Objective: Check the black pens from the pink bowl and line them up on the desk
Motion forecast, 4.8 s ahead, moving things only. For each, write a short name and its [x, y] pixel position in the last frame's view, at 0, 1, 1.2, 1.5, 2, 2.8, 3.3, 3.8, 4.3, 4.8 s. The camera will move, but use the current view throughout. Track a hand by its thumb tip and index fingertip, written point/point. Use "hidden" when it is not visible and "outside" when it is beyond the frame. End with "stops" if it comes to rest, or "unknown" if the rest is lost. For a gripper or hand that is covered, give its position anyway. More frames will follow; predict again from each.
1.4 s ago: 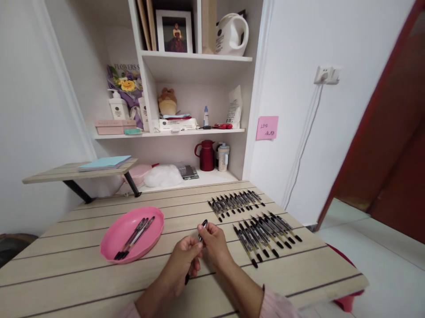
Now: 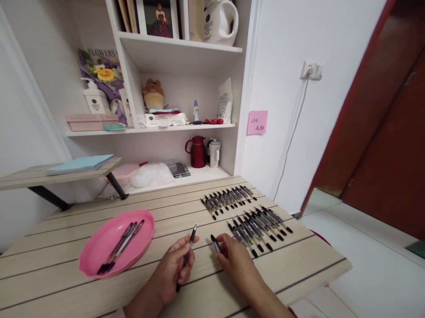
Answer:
black pen: [187, 256] [194, 265] [199, 268] [197, 269] [197, 267] [196, 267] [196, 269] [196, 269] [197, 263] [227, 249]
left hand: [191, 244]/[196, 238] [200, 250]/[204, 248] [206, 256]/[208, 256] [204, 251]/[206, 257] [203, 247]/[206, 257] [202, 246]/[205, 256] [203, 249]/[207, 256] [203, 249]/[207, 257] [200, 247]/[199, 246] [206, 239]/[209, 236]
right hand: [224, 254]/[216, 242] [228, 248]/[228, 257] [213, 243]/[213, 249] [207, 234]/[208, 244] [210, 233]/[205, 237] [208, 231]/[207, 235] [238, 232]/[239, 232] [245, 254]/[240, 249] [229, 262]/[230, 268] [240, 267]/[236, 269]

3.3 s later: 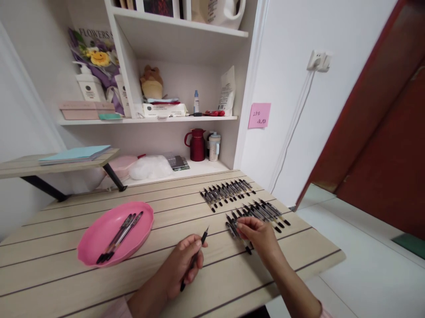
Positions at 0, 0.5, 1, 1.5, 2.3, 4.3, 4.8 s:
black pen: [195, 259] [195, 259] [197, 253] [227, 240] [235, 240] [235, 235] [235, 235]
left hand: [202, 240]/[205, 247] [202, 240]/[205, 248] [199, 238]/[198, 237] [205, 230]/[208, 227] [209, 218]/[217, 220] [217, 206]/[218, 197] [178, 202]/[179, 191]
right hand: [237, 224]/[238, 223] [243, 245]/[238, 240] [227, 253]/[228, 259] [238, 257]/[234, 259] [244, 255]/[243, 256] unknown

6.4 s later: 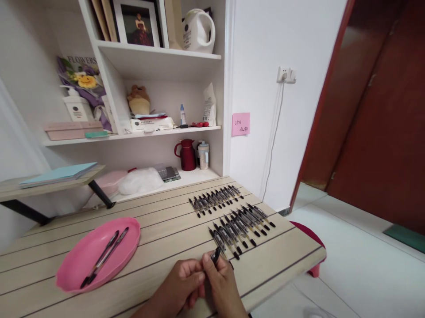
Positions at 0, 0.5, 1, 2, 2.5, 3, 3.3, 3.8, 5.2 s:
black pen: [209, 271] [202, 278] [192, 280] [188, 277] [188, 278] [188, 283] [186, 268] [191, 259] [187, 260]
black pen cap: [216, 254] [219, 253] [234, 233] [215, 246] [215, 246] [227, 229] [227, 231] [213, 244] hidden
left hand: [208, 274]/[206, 285] [206, 276]/[209, 289] [199, 262]/[205, 272] [194, 257]/[201, 270] [195, 257]/[202, 271] [196, 262]/[202, 276] [198, 257]/[197, 260] [203, 247]/[202, 251] [202, 252]/[196, 251]
right hand: [205, 256]/[203, 271] [207, 253]/[204, 266] [225, 234]/[225, 231] [200, 245]/[202, 247] [201, 245]/[199, 247] [216, 225]/[211, 225] [212, 231]/[213, 233] [199, 248]/[197, 246] [200, 246]/[204, 256]

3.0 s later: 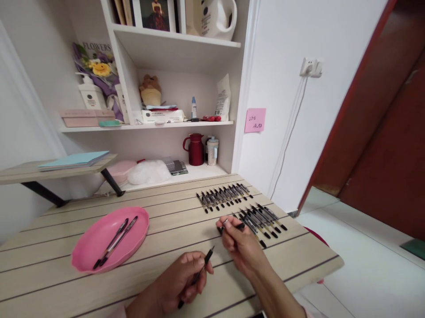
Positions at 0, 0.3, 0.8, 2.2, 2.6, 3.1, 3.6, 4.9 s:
black pen: [197, 276] [195, 261] [200, 253] [196, 253] [197, 254] [197, 255] [197, 254] [201, 255]
black pen cap: [240, 227] [239, 229] [223, 240] hidden [224, 231] hidden hidden hidden
left hand: [205, 257]/[212, 272] [207, 252]/[206, 254] [213, 243]/[211, 246] [211, 247]/[205, 245] [211, 249]/[209, 242] [209, 249]/[209, 242] [209, 249]/[209, 243] [207, 239]/[206, 240]
right hand: [228, 222]/[222, 222] [223, 228]/[223, 229] [209, 243]/[205, 241] [210, 242]/[213, 251] [223, 235]/[225, 241] [229, 248]/[222, 247] [227, 251]/[220, 244] [223, 244]/[225, 248]

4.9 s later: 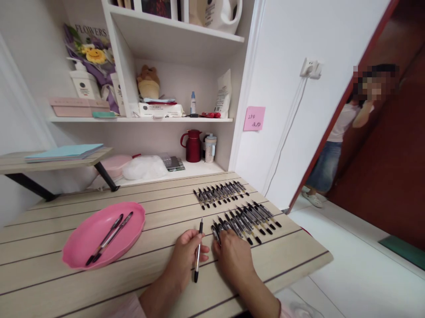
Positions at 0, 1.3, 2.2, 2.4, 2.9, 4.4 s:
black pen: [199, 251] [217, 242] [217, 247] [218, 248] [219, 248] [214, 241]
left hand: [205, 235]/[203, 236] [207, 244]/[206, 237] [214, 243]/[212, 229] [215, 243]/[215, 230] [215, 241]/[213, 227] [186, 239]/[190, 232]
right hand: [220, 240]/[221, 244] [224, 256]/[222, 260] [229, 246]/[227, 250] [228, 246]/[226, 250] [240, 252]/[238, 261] [217, 270]/[214, 276]

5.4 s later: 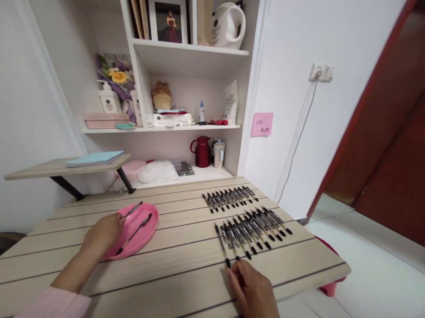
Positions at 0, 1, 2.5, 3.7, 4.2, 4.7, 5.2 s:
black pen: [124, 217] [192, 269] [191, 270] [194, 245] [184, 238] stops
black pen cap: [137, 207] [222, 231] [215, 241] [218, 237] [204, 199] [199, 199] hidden
left hand: [132, 218]/[131, 227] [199, 266]/[203, 256] [197, 264]/[202, 257] [202, 236]/[203, 241] [192, 231]/[190, 236] [191, 230]/[189, 236] [187, 225]/[188, 233]
right hand: [231, 273]/[234, 282] [221, 226]/[217, 225] [202, 242]/[202, 243] [201, 235]/[204, 225] [204, 205]/[206, 204] [200, 203]/[200, 199] [189, 228]/[189, 226]

